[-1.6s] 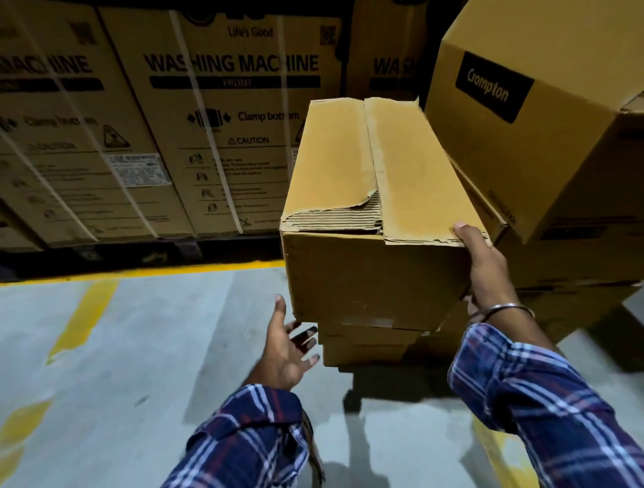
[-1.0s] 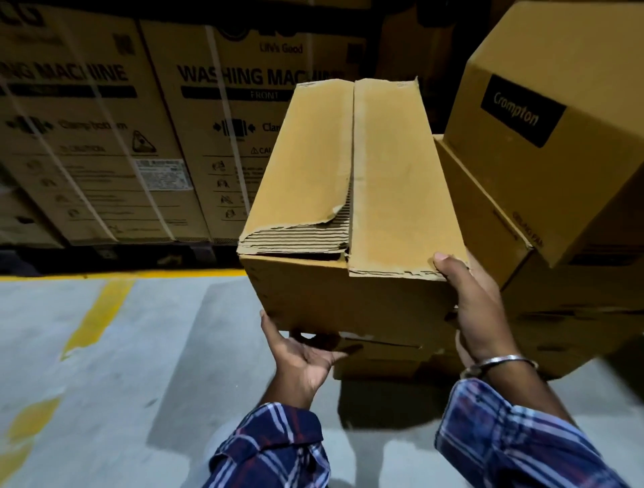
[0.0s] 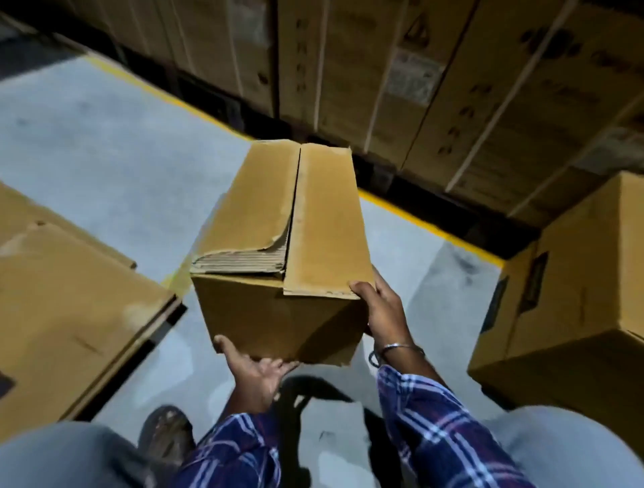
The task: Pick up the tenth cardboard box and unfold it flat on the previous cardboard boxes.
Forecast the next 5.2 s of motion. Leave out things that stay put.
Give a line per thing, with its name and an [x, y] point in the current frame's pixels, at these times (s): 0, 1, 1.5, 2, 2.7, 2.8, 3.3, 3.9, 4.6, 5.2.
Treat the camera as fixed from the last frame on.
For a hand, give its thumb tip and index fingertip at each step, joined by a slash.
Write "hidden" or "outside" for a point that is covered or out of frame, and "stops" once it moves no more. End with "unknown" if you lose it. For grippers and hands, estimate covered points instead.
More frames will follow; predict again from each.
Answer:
brown cardboard box with torn flap: [284, 247] [302, 280] [304, 278] [305, 279] [323, 281] [322, 282] [310, 278] [310, 278] [303, 278] [301, 282]
left hand: [225, 334]/[256, 356] [222, 337]/[210, 330] [290, 383]/[295, 320] [293, 359]/[262, 316] [298, 366]/[259, 321] [303, 361]/[263, 319] [313, 348]/[268, 316] [248, 316]/[226, 279] [247, 327]/[237, 333] [252, 325]/[235, 334]
right hand: [350, 287]/[353, 264] [308, 360]/[326, 317] [316, 379]/[321, 339] [320, 362]/[338, 331] [414, 359]/[455, 343] [402, 354]/[418, 326] [360, 335]/[359, 331] [359, 332]/[368, 338] [362, 331]/[357, 336] [355, 316]/[365, 320]

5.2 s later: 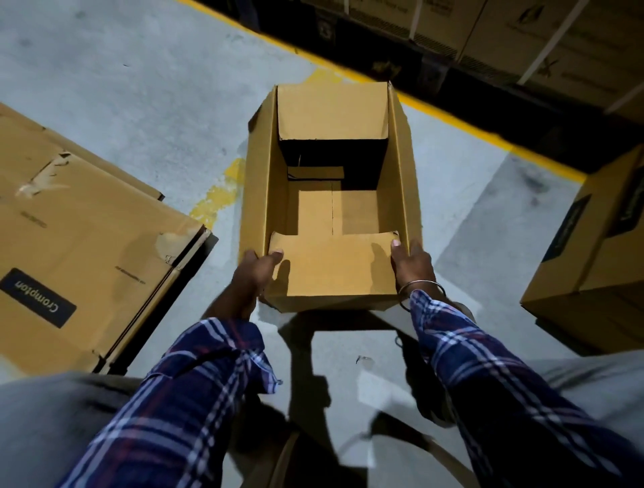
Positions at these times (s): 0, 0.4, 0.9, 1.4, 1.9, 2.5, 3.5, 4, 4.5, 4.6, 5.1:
brown cardboard box with torn flap: [332, 201] [330, 201] [322, 212] [327, 218] [333, 207] [331, 254] [329, 224] [324, 226] [305, 218] [305, 218] [307, 241]
left hand: [279, 249]/[263, 259] [275, 204]/[263, 189] [289, 214]/[273, 183] [322, 261]/[311, 225] [319, 250]/[309, 220] [300, 227]/[292, 193] [301, 226]/[295, 209] [270, 257]/[279, 239] [279, 228]/[273, 203] [278, 222]/[270, 196] [232, 217]/[224, 199]
right hand: [396, 239]/[407, 243] [343, 234]/[356, 228] [339, 271]/[344, 253] [339, 327]/[343, 298] [344, 311]/[335, 301] [314, 276]/[322, 268] [328, 117]/[335, 86] [338, 115]/[335, 116] [301, 184]/[310, 159] [288, 223]/[299, 216] [277, 341]/[278, 338]

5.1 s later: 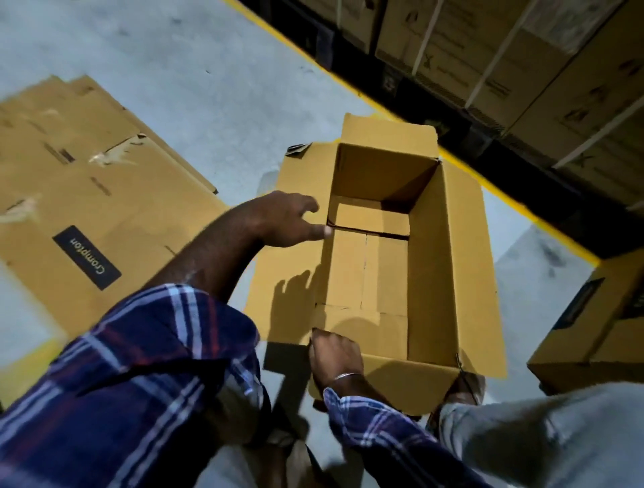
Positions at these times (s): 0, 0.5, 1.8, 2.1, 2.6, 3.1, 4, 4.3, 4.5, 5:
brown cardboard box with torn flap: [377, 262] [436, 260] [437, 225] [420, 228] [416, 233] [439, 253] [375, 259] [371, 262] [363, 265] [369, 260]
left hand: [328, 228]/[315, 210] [288, 303]/[309, 327] [459, 254]/[442, 215] [450, 319]/[447, 286] [404, 262]/[412, 268] [368, 277]/[335, 275] [311, 306]/[298, 319] [350, 250]/[327, 251] [372, 238]/[351, 222] [395, 266]/[380, 231]
right hand: [317, 345]/[316, 343] [374, 302]/[378, 309] [468, 309]/[455, 304] [462, 310]/[429, 311] [433, 274]/[458, 272] [467, 324]/[478, 324] [429, 312]/[434, 312] [369, 320]/[419, 281] [376, 320]/[418, 279] [500, 288]/[502, 256]

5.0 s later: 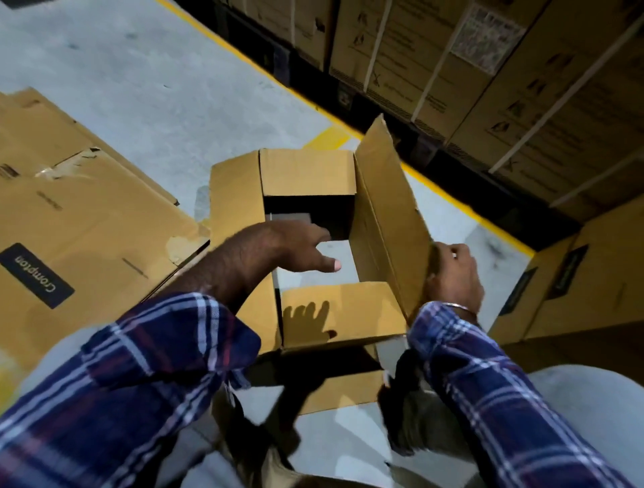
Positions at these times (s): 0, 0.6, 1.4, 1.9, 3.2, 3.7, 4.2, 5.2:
brown cardboard box with torn flap: [322, 257] [311, 249] [313, 248] [310, 267] [313, 266] [302, 248] [303, 256] [308, 253]
left hand: [342, 259]/[330, 230] [344, 260]/[334, 236] [329, 248]/[315, 223] [335, 249]/[320, 225] [321, 229]/[307, 210] [315, 219]/[303, 209] [299, 195]/[289, 186] [296, 206]/[281, 185]
right hand: [440, 276]/[440, 248] [395, 289]/[397, 299] [334, 250]/[343, 264] [340, 375]/[334, 339] unknown

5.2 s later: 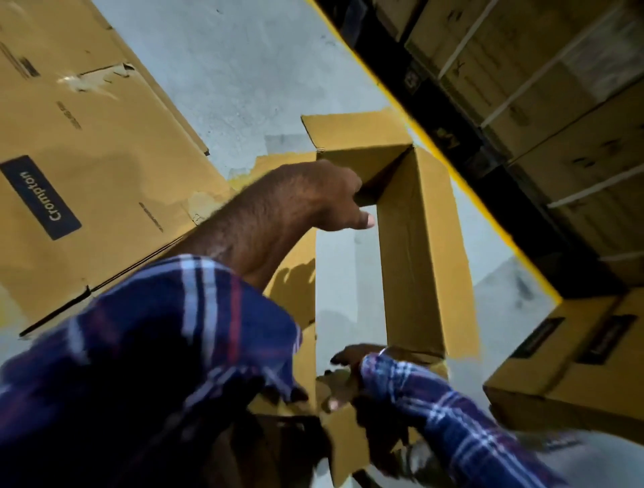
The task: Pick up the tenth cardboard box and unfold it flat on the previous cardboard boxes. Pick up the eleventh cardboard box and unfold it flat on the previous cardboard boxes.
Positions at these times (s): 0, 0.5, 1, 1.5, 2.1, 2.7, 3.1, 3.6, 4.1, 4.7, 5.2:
brown cardboard box with torn flap: [379, 282] [404, 298] hidden outside outside [589, 308] [516, 208] outside outside [32, 198] [10, 202]
left hand: [376, 214]/[356, 179] [381, 197]/[359, 191] [467, 337]/[428, 372] [404, 257]/[411, 257] [423, 228]/[417, 207] [372, 228]/[368, 220] [281, 167]/[273, 146] outside [82, 291]/[87, 290] [55, 287]/[76, 303] [52, 272]/[62, 299]

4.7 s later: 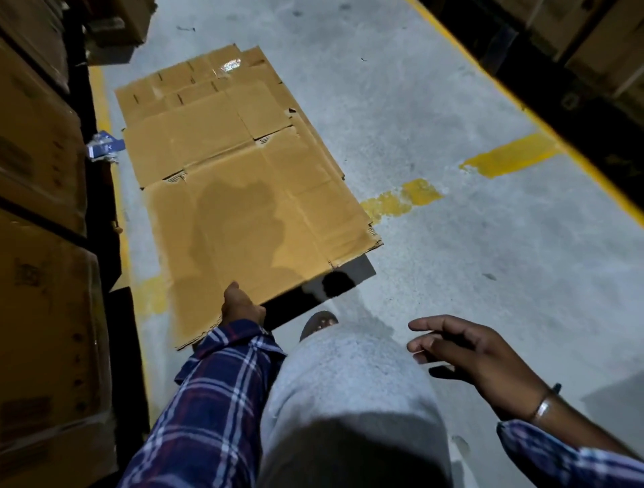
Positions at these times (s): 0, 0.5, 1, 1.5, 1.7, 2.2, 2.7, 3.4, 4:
brown cardboard box: hidden hidden hidden hidden hidden hidden hidden outside [592, 286]
left hand: [233, 277]/[239, 294] [236, 266]/[234, 288] [417, 191]/[408, 185] unknown
right hand: [430, 342]/[413, 330] [446, 342]/[431, 327] outside unknown

